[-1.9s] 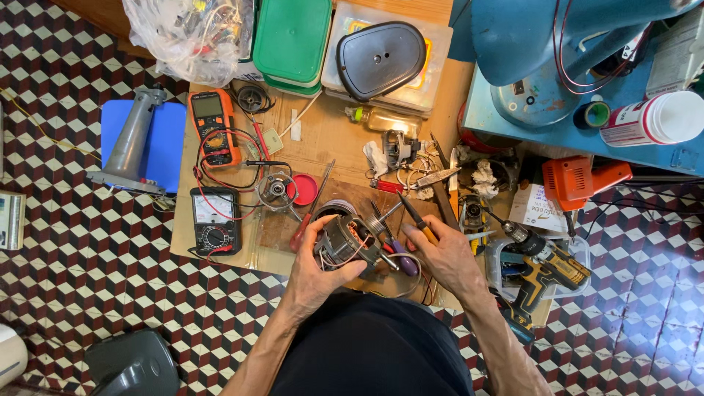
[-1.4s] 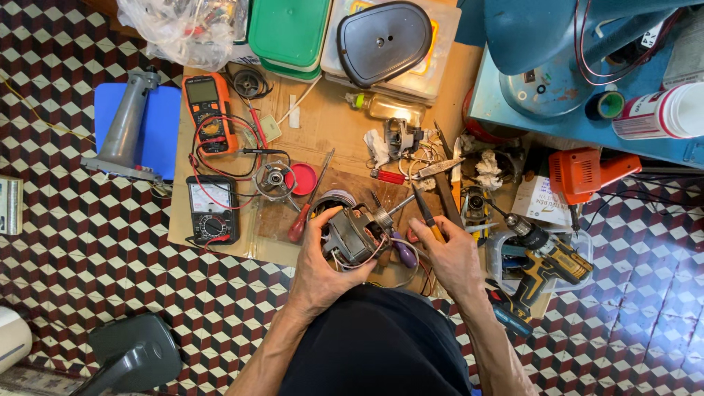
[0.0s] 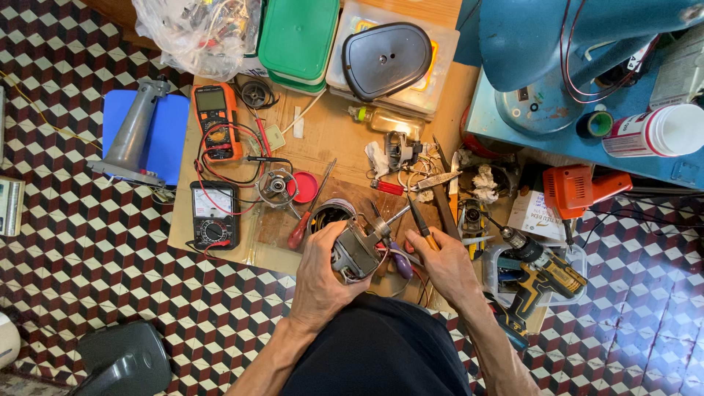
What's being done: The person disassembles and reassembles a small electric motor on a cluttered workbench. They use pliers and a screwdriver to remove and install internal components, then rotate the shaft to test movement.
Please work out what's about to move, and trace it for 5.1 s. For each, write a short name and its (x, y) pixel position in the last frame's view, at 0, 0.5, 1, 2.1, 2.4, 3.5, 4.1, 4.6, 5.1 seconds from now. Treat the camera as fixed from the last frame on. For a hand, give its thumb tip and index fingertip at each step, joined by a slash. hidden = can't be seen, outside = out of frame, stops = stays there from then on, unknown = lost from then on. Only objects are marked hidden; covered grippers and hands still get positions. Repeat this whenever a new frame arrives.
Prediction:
small electric motor: (356, 251) (354, 266) (363, 268) (345, 289) (344, 320) (227, 175) (373, 150) (369, 152) (368, 155)
orange-handled pliers: (422, 225) (430, 226) (441, 231) (419, 242) (372, 253) (426, 217) stops
purple-handled screwdriver: (396, 253) (396, 253) (396, 253) (396, 253) (396, 253) (392, 240) (396, 234) (391, 227) (384, 225)
left hand: (377, 275)/(345, 220) (330, 235)/(367, 254) (345, 253)/(372, 244) (370, 329)/(329, 260) (329, 332)/(349, 265) (164, 169)/(213, 147) (347, 109)/(376, 131) (340, 116)/(368, 132) (341, 121)/(364, 136)
right hand: (412, 236)/(414, 254) (416, 232)/(421, 230) (425, 242)/(429, 253) (406, 254)/(408, 262) (364, 273)/(386, 264) (393, 250)/(401, 233) (396, 249)/(401, 225) (395, 236)/(396, 217) (387, 243)/(391, 218)

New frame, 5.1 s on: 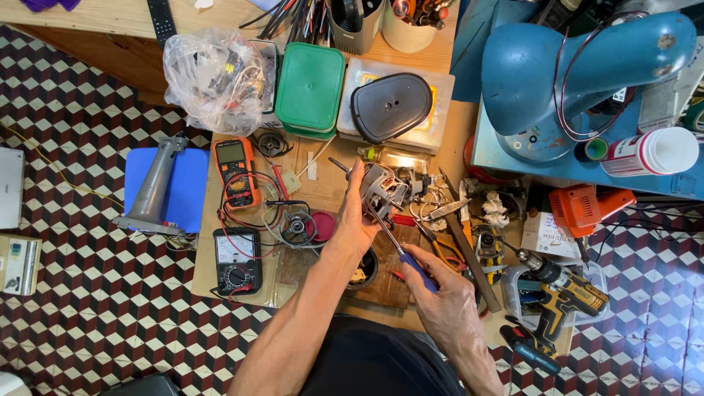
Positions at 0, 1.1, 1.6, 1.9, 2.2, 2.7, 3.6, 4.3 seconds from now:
small electric motor: (381, 192) (385, 190) (384, 184) (389, 185) (383, 186) (375, 193) (375, 200) (370, 206)
purple-handled screwdriver: (405, 256) (405, 268) (407, 268) (404, 268) (399, 262) (432, 253) (428, 248) (425, 272)
left hand: (356, 165)/(375, 175) (359, 169)/(378, 175) (360, 160)/(376, 161) (360, 163)/(374, 162) (360, 163)/(377, 167) (346, 162)/(373, 169) (361, 177)/(375, 180) (366, 187)/(370, 183)
right hand: (408, 272)/(408, 249) (408, 268)/(400, 254) (411, 266)/(402, 253) (408, 265)/(398, 251) (398, 269)/(401, 249) (433, 268)/(437, 247) (422, 255)/(427, 223) (430, 256)/(423, 273)

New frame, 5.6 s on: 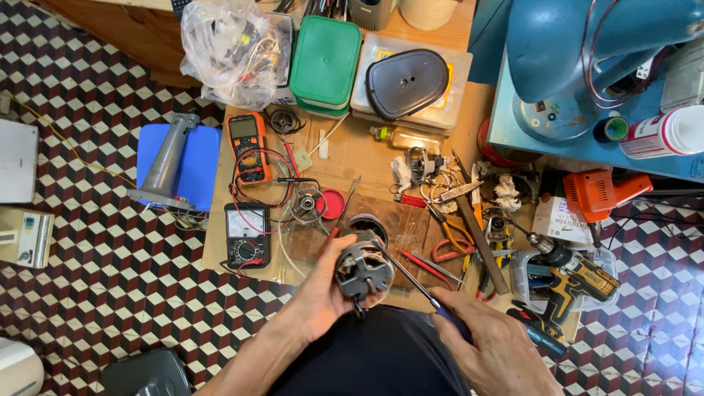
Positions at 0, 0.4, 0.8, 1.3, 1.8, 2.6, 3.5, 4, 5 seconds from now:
small electric motor: (363, 271) (374, 259) (375, 254) (363, 237) (370, 239) (351, 242) (351, 242) (351, 242) (362, 248)
purple-handled screwdriver: (438, 307) (426, 283) (430, 271) (428, 245) (447, 245) (483, 265) (448, 278) (460, 295) (417, 256)
left hand: (348, 236)/(373, 251) (365, 231)/(381, 251) (363, 238)/(378, 249) (388, 248)/(336, 209) (388, 258)/(375, 222) (367, 220)/(373, 213) (378, 234)/(364, 219) (380, 223)/(378, 220) (358, 213)/(357, 201)
right hand: (433, 317)/(432, 284) (424, 290)/(428, 278) (427, 276)/(430, 260) (426, 256)/(423, 242) (451, 255)/(446, 243) (486, 275)/(485, 258) (449, 288)/(449, 271) (460, 304)/(462, 287) (421, 265)/(419, 256)

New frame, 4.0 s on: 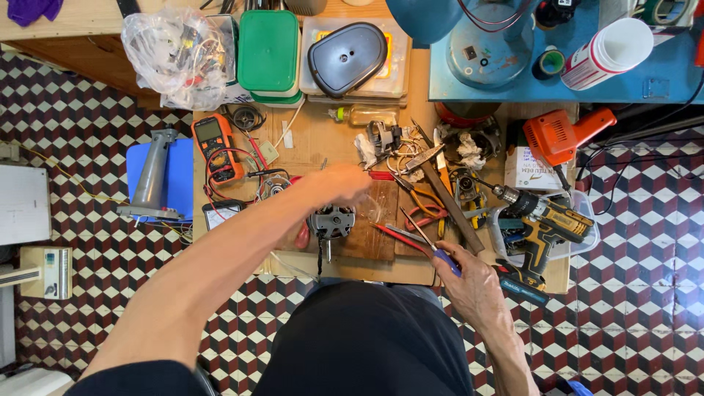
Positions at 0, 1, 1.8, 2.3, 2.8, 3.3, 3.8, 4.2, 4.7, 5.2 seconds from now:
small electric motor: (331, 219) (341, 221) (351, 224) (351, 224) (352, 223) (353, 224) (348, 217) (345, 213) stops
purple-handled screwdriver: (437, 252) (388, 218) (389, 215) (391, 211) (391, 209) (385, 204) (410, 215) (401, 238) stops
left hand: (360, 197)/(358, 194) (332, 187)/(332, 177) (338, 191)/(334, 175) (337, 191)/(333, 179) (338, 191)/(333, 180) (337, 190)/(333, 182) (330, 185)/(328, 173) (331, 180)/(328, 166) stops
right hand: (436, 259)/(441, 245) (391, 225)/(391, 218) (379, 203)/(386, 215) (390, 201)/(390, 212) (383, 200)/(397, 216) (380, 199)/(398, 220) (407, 217)/(417, 218) (406, 244)/(404, 232) stops

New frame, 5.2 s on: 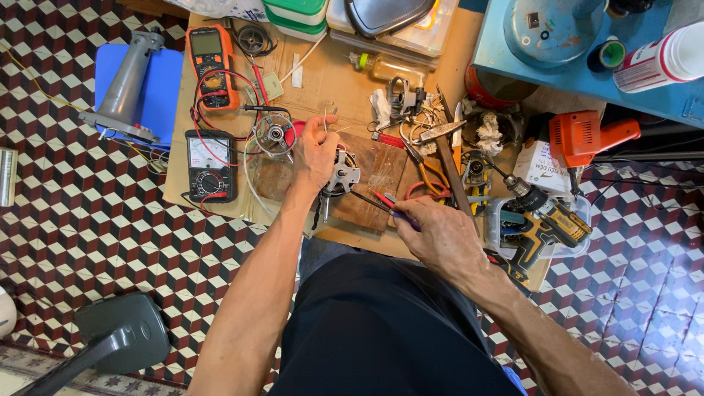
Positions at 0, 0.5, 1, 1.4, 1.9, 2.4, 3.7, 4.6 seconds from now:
purple-handled screwdriver: (397, 213) (396, 210) (387, 195) (386, 186) (388, 179) (390, 189) (341, 177) (355, 183)
left hand: (333, 135)/(333, 120) (332, 131)/(332, 117) (326, 129)/(331, 116) (328, 126)/(336, 119) (329, 126)/(337, 121) (321, 123)/(333, 115) (339, 196)/(324, 139) (348, 196)/(329, 145)
right hand: (399, 221)/(400, 209) (401, 207)/(400, 214) (382, 190)/(384, 199) (389, 186)/(394, 190) (388, 187)/(394, 189) (397, 195)/(409, 185) (355, 180)/(370, 179) (358, 172)/(376, 184)

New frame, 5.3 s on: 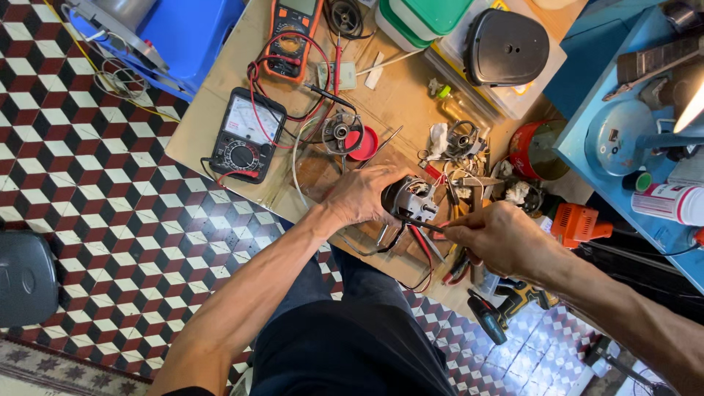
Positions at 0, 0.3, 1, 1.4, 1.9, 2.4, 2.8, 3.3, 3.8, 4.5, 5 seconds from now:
small electric motor: (411, 200) (409, 199) (396, 206) (401, 197) (426, 221) (435, 204) (424, 207) (409, 232) (397, 209) (417, 202) (410, 202)
purple-handled screwdriver: (448, 231) (446, 230) (489, 250) (478, 230) stops
wooden-handled hammer: (477, 201) (477, 201) (477, 201) (477, 201) (477, 201) (477, 201) (477, 201) (477, 201) (462, 233) (481, 232) (484, 230)
left hand: (404, 233)/(410, 172) (401, 229)/(407, 172) (393, 227)/(384, 167) (421, 218)/(387, 173) (447, 252)/(411, 184) (416, 185)/(418, 182) (429, 200)/(432, 156) (406, 242)/(403, 216) (406, 200)/(395, 189) (429, 214)/(412, 178) (421, 212)/(407, 178)
right hand: (447, 231)/(450, 234) (440, 236)/(445, 236) (485, 253)/(480, 248) (419, 234)/(434, 211) (461, 231)/(453, 209) (514, 251)/(492, 263) (481, 255)/(454, 271) (474, 250)/(450, 266) (453, 243)/(472, 239) (474, 259)/(488, 235) (474, 258)/(492, 230)

